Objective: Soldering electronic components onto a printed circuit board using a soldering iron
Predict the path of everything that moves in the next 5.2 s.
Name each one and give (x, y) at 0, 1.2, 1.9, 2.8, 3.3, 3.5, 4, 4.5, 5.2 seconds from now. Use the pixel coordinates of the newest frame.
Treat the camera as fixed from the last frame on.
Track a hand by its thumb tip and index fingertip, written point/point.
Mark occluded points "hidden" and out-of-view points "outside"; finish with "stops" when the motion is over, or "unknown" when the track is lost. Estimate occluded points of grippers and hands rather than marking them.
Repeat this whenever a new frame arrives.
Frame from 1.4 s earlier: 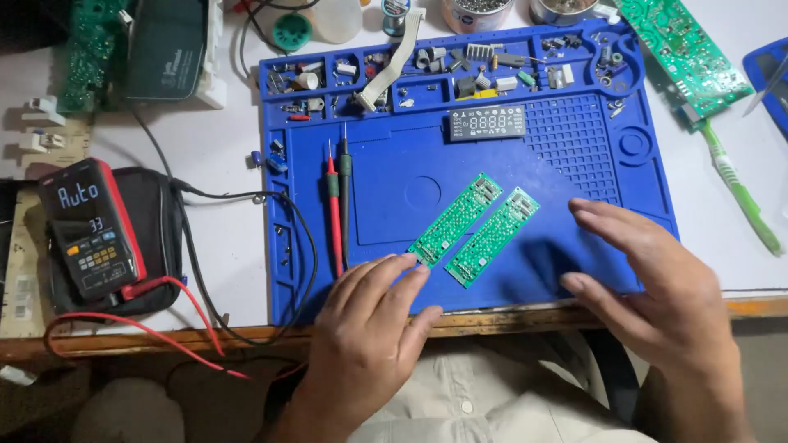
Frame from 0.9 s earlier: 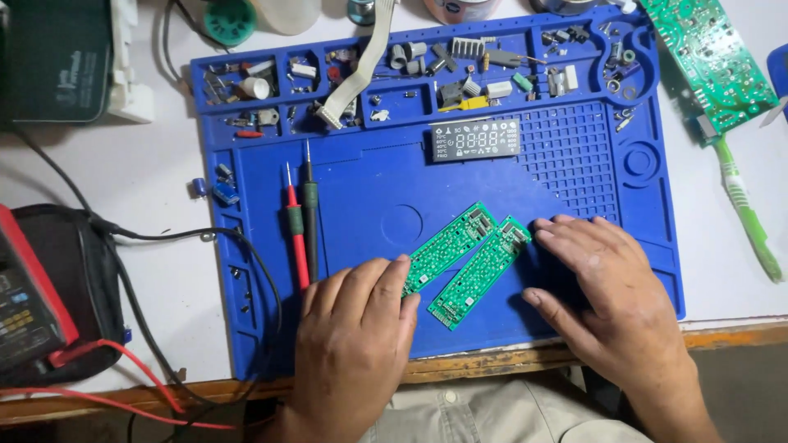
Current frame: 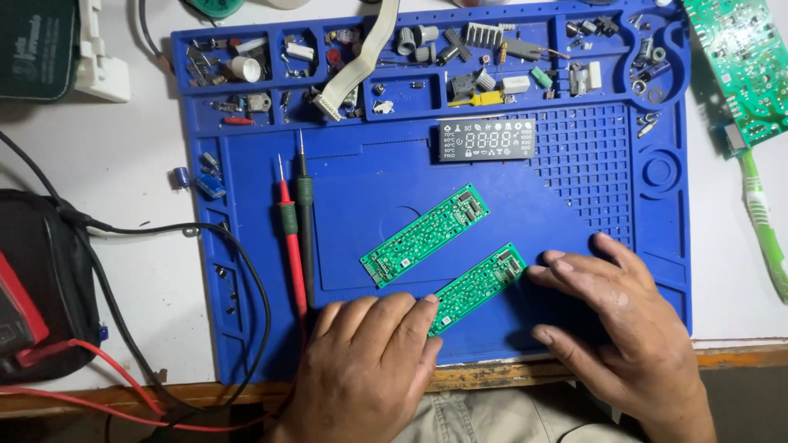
left hand: (440, 336)/(431, 301) (423, 329)/(428, 302) (417, 384)/(420, 351) (342, 271)/(336, 212) outside outside outside outside unknown
right hand: (540, 332)/(558, 268) (558, 317)/(552, 248) unknown

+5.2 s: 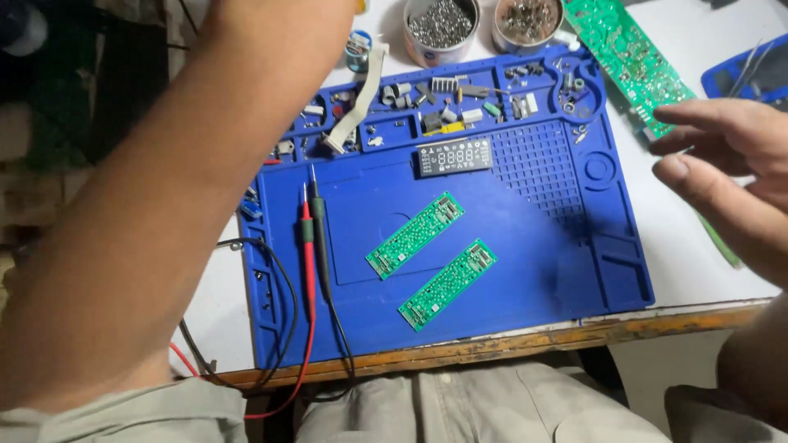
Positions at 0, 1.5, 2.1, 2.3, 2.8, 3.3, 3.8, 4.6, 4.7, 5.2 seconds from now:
small amber flux bottle: hidden hidden hidden (387, 341) (492, 357) (490, 338) (489, 336) (494, 343) (497, 348) (498, 349)
white bottle cap with brush: hidden hidden hidden (436, 353) (516, 353) (501, 319) (515, 320) (518, 259) stops
right hand: (657, 170)/(657, 112) (575, 401)/(560, 403) (571, 441)/(562, 428) (597, 439)/(592, 420) (535, 379)/(527, 356) (529, 354)/(525, 341) (535, 360)/(528, 319) (538, 295)/(552, 287) (534, 296)/(547, 288) (539, 300)/(546, 281)

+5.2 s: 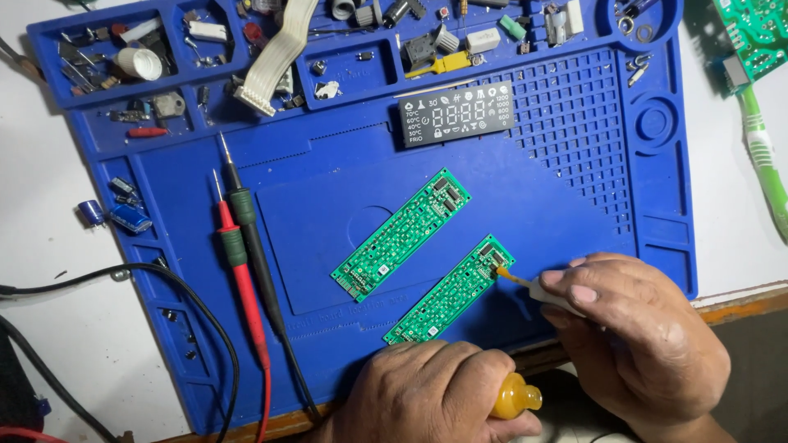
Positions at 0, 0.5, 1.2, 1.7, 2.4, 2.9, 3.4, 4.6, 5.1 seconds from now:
right hand: (555, 308)/(572, 296) (542, 308)/(556, 287) (543, 309)/(557, 281) (542, 300)/(560, 274) (546, 296)/(569, 267) (541, 304)/(556, 272) (547, 302)/(569, 277) (537, 297)/(556, 273) (551, 300)/(575, 275)

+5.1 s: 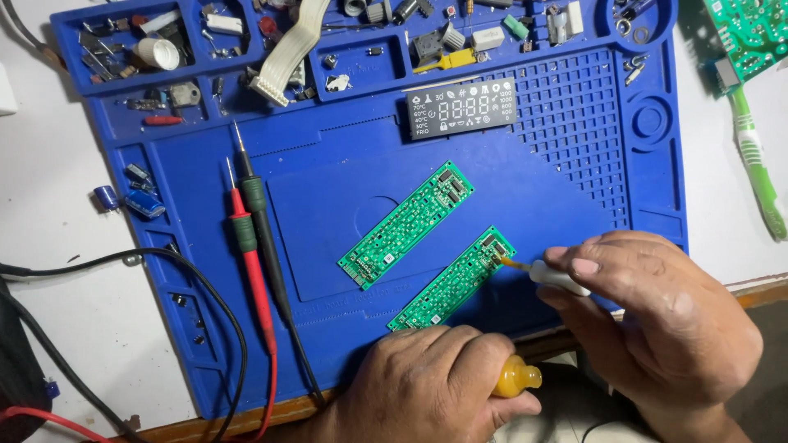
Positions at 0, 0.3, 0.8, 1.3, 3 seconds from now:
white bottle cap with brush: (554, 276) (557, 277) (634, 341) (619, 368) hidden
left hand: (549, 402)/(490, 361) (550, 400)/(494, 355) (545, 411)/(506, 354) (549, 408)/(507, 358) (440, 399)/(423, 363)
right hand: (553, 290)/(577, 263) (552, 290)/(574, 263) (649, 367)/(706, 315) (619, 399)/(665, 345) (544, 339)/(528, 313)

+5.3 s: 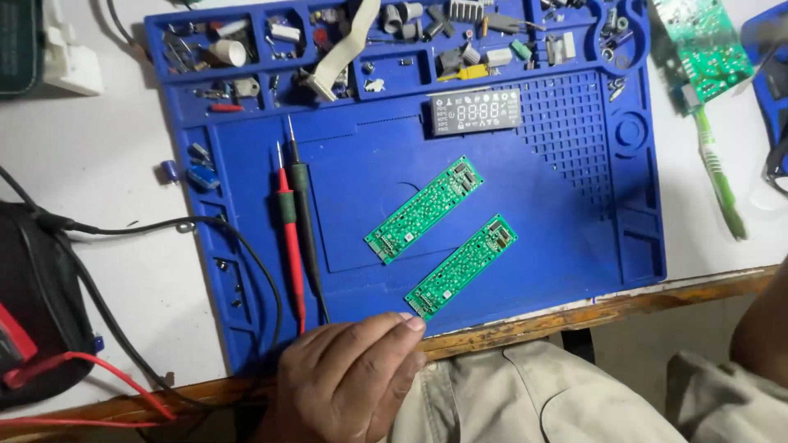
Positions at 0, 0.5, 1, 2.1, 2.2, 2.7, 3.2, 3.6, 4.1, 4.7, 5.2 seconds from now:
yellow and blue soldering iron: hidden (673, 291) hidden (695, 386) (746, 392) outside (701, 414) (638, 330) (620, 347) (610, 353) (610, 359)
left hand: (423, 354)/(415, 323) (466, 295)/(456, 270) (567, 369)/(557, 333) outside outside outside outside/(477, 401) (462, 317)/(438, 280) (452, 315)/(436, 290) (457, 314)/(438, 293) (458, 312)/(438, 293)

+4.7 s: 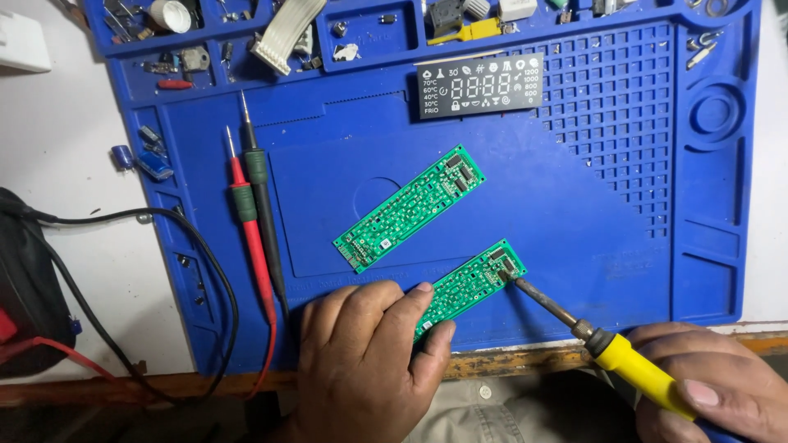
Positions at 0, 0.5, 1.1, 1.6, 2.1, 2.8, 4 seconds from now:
right hand: (671, 402)/(666, 377) (685, 403)/(671, 388) (671, 411)/(675, 386) (658, 411)/(676, 387) (679, 403)/(666, 388) (686, 383)/(645, 389) (691, 389)/(654, 400)

